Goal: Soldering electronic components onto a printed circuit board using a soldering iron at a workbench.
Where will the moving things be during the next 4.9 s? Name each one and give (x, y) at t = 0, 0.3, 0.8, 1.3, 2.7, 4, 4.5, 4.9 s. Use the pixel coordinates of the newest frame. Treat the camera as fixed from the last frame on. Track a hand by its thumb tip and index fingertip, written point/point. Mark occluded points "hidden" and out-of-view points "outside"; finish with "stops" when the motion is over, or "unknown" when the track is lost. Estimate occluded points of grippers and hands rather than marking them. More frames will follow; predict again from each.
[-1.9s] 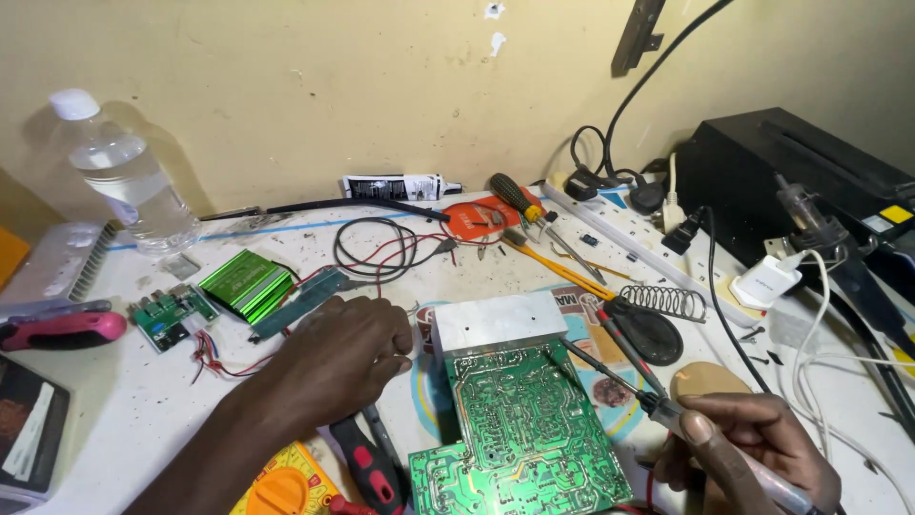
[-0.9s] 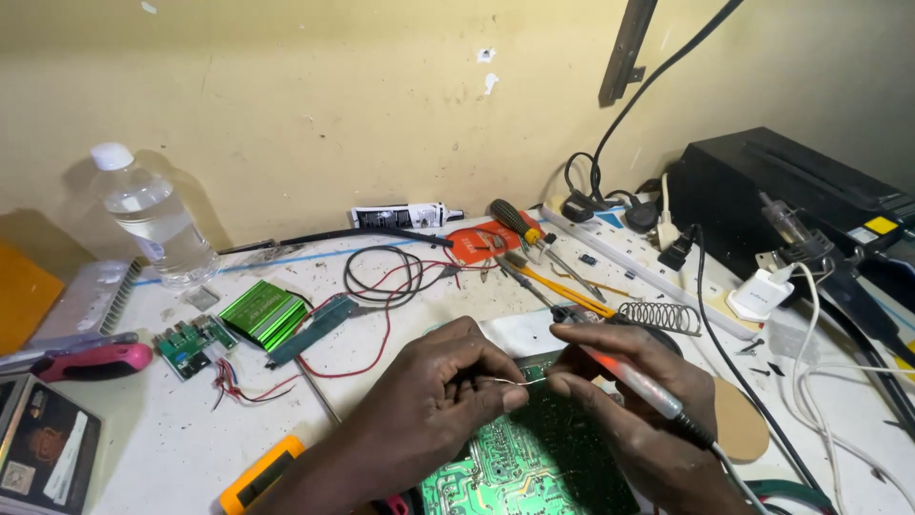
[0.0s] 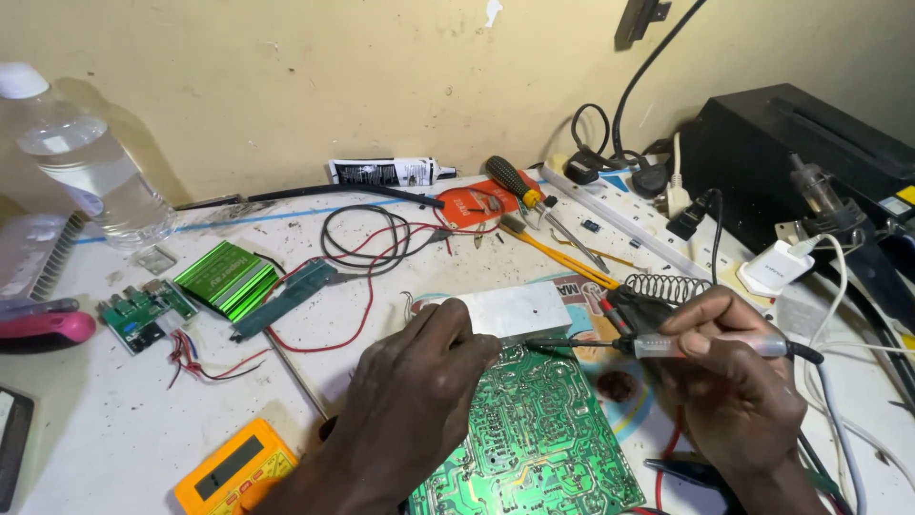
soldering iron with clear handle: (669, 345) (666, 350) (662, 347) (659, 343) (666, 346) (655, 351) (656, 353) (698, 345)
right hand: (700, 344)/(675, 334) (692, 349)/(670, 339) (691, 348)/(664, 337) (695, 342)/(662, 331) (697, 344)/(668, 337) (685, 350)/(661, 340) (684, 353)/(660, 341) (740, 345)/(703, 329)

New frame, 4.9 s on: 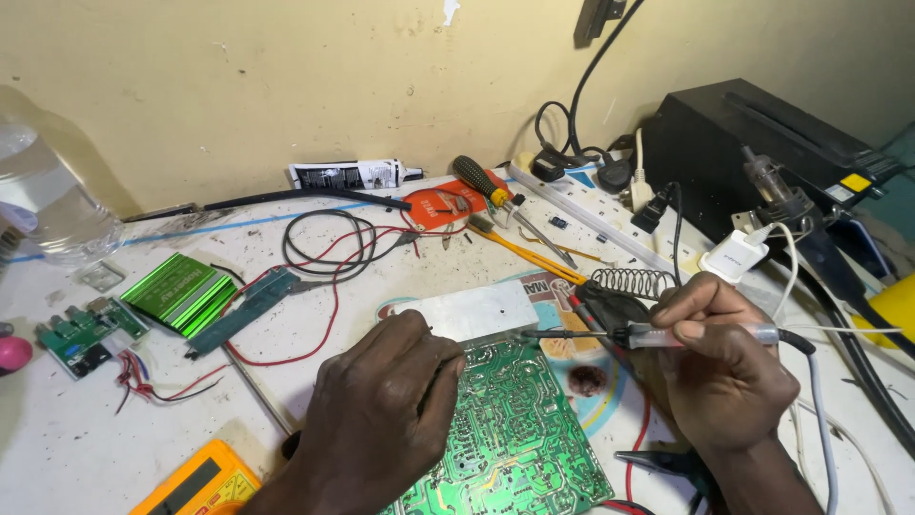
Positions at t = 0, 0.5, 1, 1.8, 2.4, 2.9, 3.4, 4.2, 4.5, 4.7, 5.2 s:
soldering iron with clear handle: (658, 336) (651, 343) (642, 347) (637, 362) (634, 361) (636, 367) (635, 370) (644, 358) (670, 350) (649, 352) (643, 356)
thin piece of solder wire: (478, 348) (485, 352) (489, 350) (486, 349) (491, 344) (492, 344) (494, 344) (496, 341) (509, 334) stops
left hand: (454, 360)/(459, 364) (457, 365)/(469, 363) (459, 369)/(463, 375) (454, 373)/(464, 375) (464, 369)/(473, 366) (469, 367)/(474, 366) (473, 362)/(475, 365) (467, 362)/(473, 366) (484, 360)/(476, 375) stops
right hand: (697, 334)/(662, 320) (678, 344)/(652, 329) (671, 340)/(649, 330) (663, 362)/(642, 347) (662, 363)/(636, 347) (655, 373)/(636, 356) (658, 377)/(638, 359) (675, 363)/(652, 349) (704, 353)/(679, 335) (678, 356)/(660, 342) (672, 358)/(652, 344)

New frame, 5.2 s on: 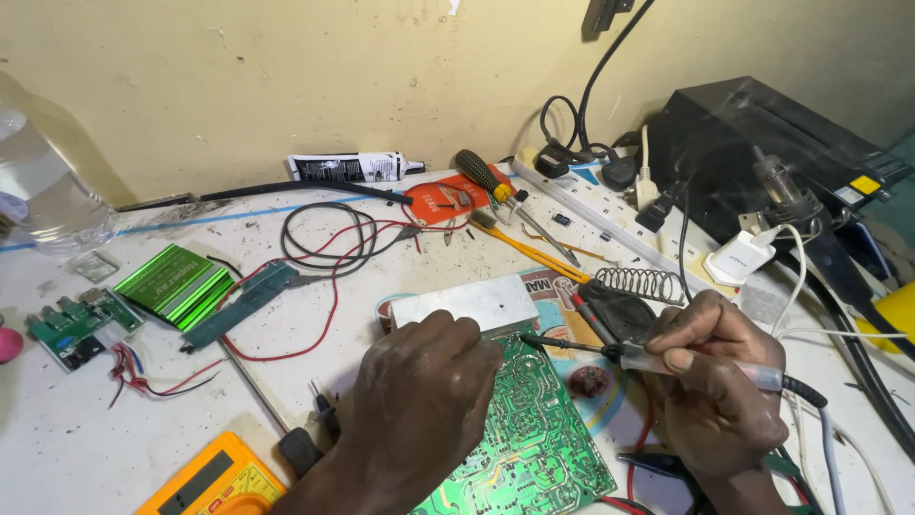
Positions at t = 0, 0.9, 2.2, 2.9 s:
left hand: (487, 358)/(478, 379) (461, 375)/(479, 388) (480, 372)/(490, 365) (479, 377)/(487, 374)

